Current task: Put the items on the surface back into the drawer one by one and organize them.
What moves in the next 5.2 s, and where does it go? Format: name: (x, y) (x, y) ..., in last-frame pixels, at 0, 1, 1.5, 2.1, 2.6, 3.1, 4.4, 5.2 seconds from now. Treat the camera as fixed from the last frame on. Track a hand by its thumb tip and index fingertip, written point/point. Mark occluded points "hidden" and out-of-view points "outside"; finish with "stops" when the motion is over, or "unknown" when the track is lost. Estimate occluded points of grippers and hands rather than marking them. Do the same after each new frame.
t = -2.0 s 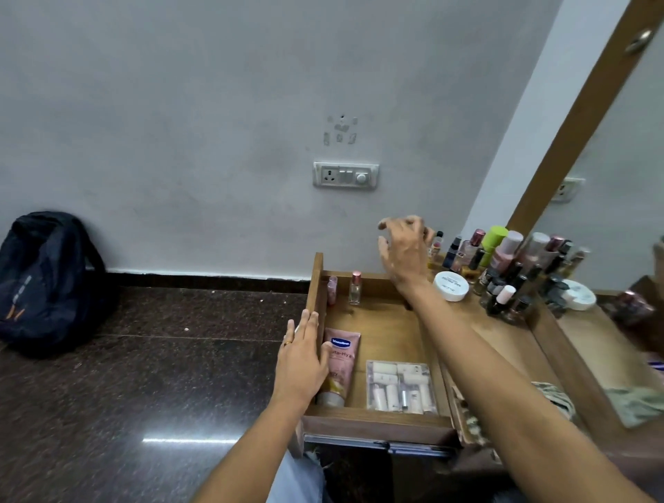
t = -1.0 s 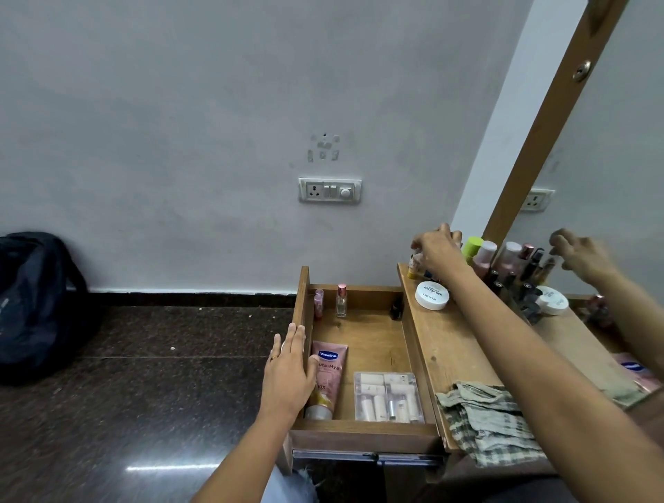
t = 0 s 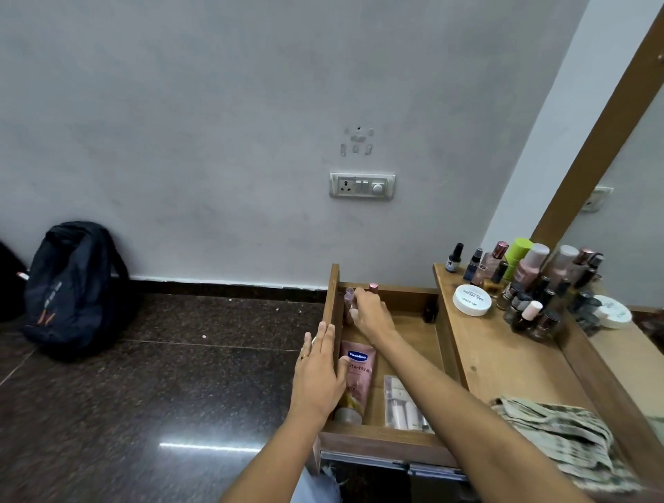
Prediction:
small dark-based tube: hidden hidden hidden hidden (442, 263) (350, 318) (346, 323) (346, 323)
right hand: (357, 305)/(357, 300) (374, 303)/(369, 295) (483, 250)/(473, 243) (484, 271)/(484, 268) (443, 255)/(442, 249) (356, 318)/(351, 315) (369, 329)/(367, 322) (480, 264)/(480, 254)

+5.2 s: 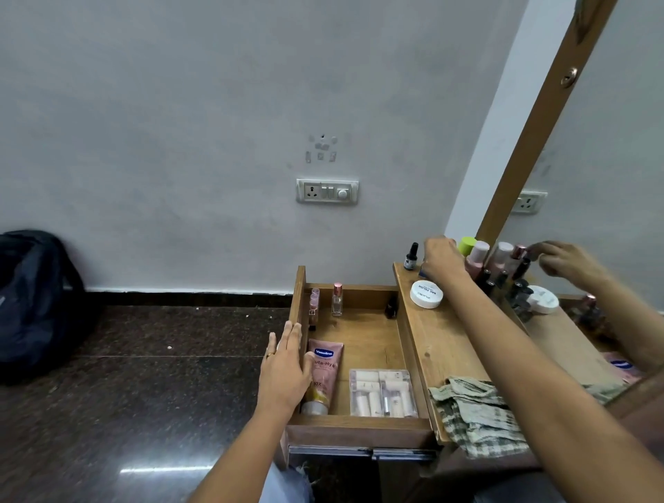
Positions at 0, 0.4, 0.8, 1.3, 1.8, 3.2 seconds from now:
dark blue bottle with black cap: (424, 268) (424, 270) (359, 284) (347, 303) (341, 302) (342, 298)
right hand: (432, 261)/(432, 252) (509, 261)/(509, 262) (368, 278)/(365, 269) (355, 295)/(350, 291) (346, 292)/(340, 287) (512, 260)/(503, 262)

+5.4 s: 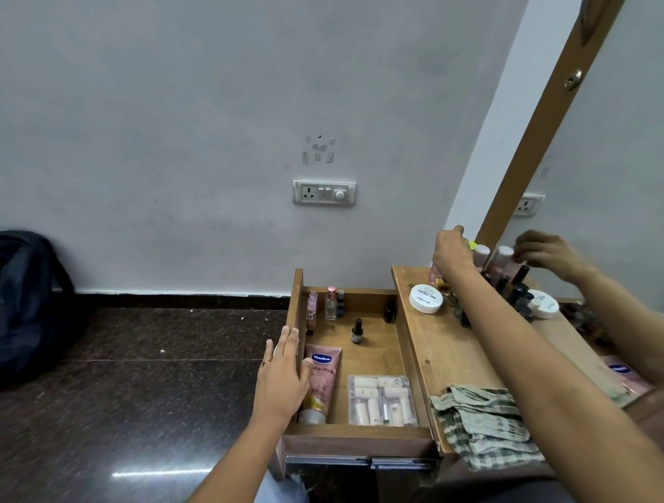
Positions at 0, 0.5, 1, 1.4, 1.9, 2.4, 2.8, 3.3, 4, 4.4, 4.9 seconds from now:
pink perfume bottle with metallic cap: (437, 272) (437, 270) (437, 269) (385, 256) (339, 320) stops
slim clear bottle with pink cap: (331, 304) (331, 304) (331, 304) (331, 304) (331, 304) (331, 304) (330, 298) (330, 301) (330, 299) (330, 303) (345, 301)

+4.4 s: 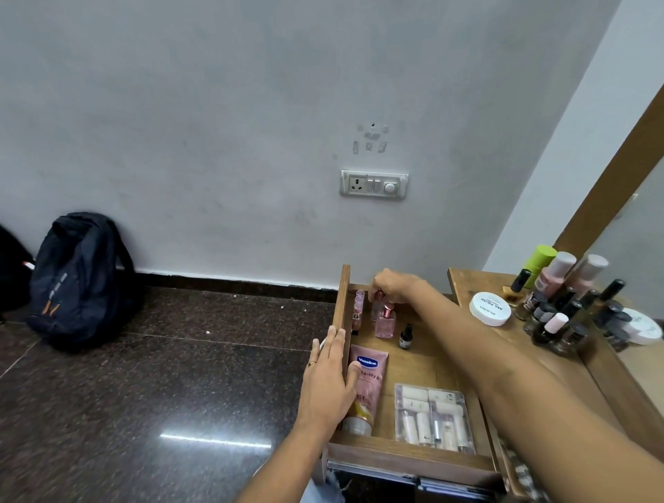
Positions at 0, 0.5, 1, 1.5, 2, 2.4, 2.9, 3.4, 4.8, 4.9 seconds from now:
pink perfume bottle with metallic cap: (386, 323) (386, 323) (386, 323) (386, 323) (386, 323) (383, 320) (376, 310) stops
slim clear bottle with pink cap: (378, 303) (394, 302) (396, 303) (395, 303) hidden hidden hidden hidden (391, 306) (391, 306)
right hand: (386, 298)/(374, 298) (400, 303)/(391, 299) (402, 302)/(391, 292) (404, 302)/(400, 288) (383, 313)/(378, 290) (381, 308)/(377, 295) (377, 299)/(374, 285) (378, 302)/(372, 277) (398, 316)/(408, 312) (404, 308)/(411, 310)

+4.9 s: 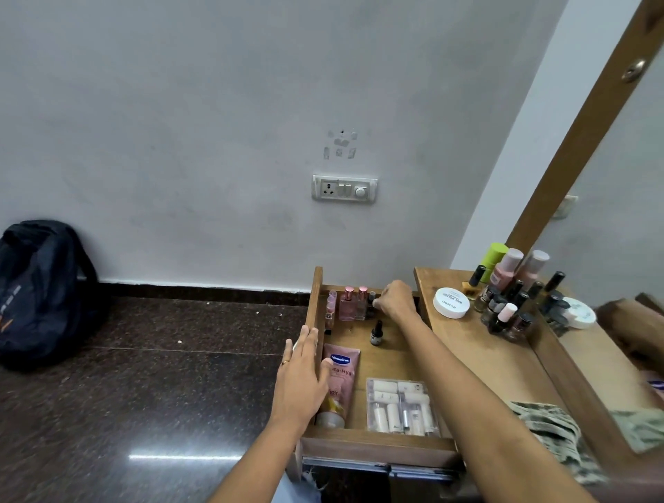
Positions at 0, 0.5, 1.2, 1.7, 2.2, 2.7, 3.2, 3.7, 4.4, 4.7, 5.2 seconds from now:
yellow nail polish with black cap: (470, 285) (470, 285) (422, 257) (393, 314) stops
silver glitter nail polish: hidden hidden hidden hidden hidden hidden (483, 302) (427, 276) (420, 299) (417, 307) (413, 319)
right hand: (374, 306)/(381, 308) (483, 258)/(472, 252) (459, 259)/(447, 255) (403, 297)/(398, 294) (405, 299)/(396, 291) (490, 268)/(492, 265) (503, 288)/(511, 276) (432, 265)/(438, 257) (400, 311)/(406, 294) (401, 312)/(406, 295) (442, 273)/(438, 260)

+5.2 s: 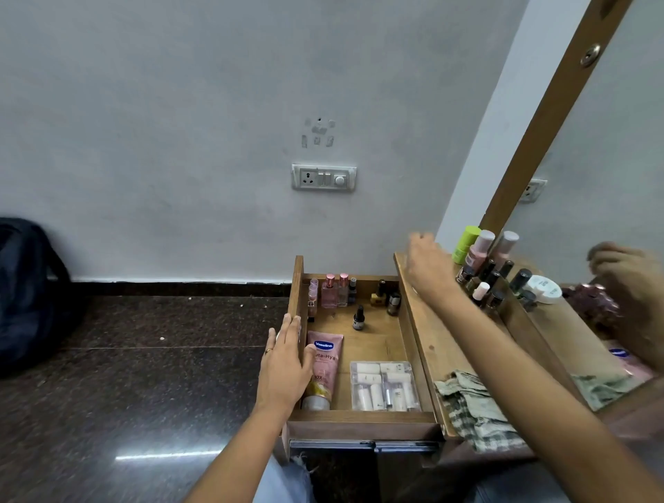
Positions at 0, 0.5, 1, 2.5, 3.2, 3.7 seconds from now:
brownish nail polish with black cap: (464, 278) (459, 285) (461, 264) (397, 316) stops
right hand: (420, 256)/(416, 244) (464, 274)/(471, 263) (474, 255)/(478, 248) (374, 341)/(387, 322) (378, 344)/(391, 312) (372, 344)/(393, 316)

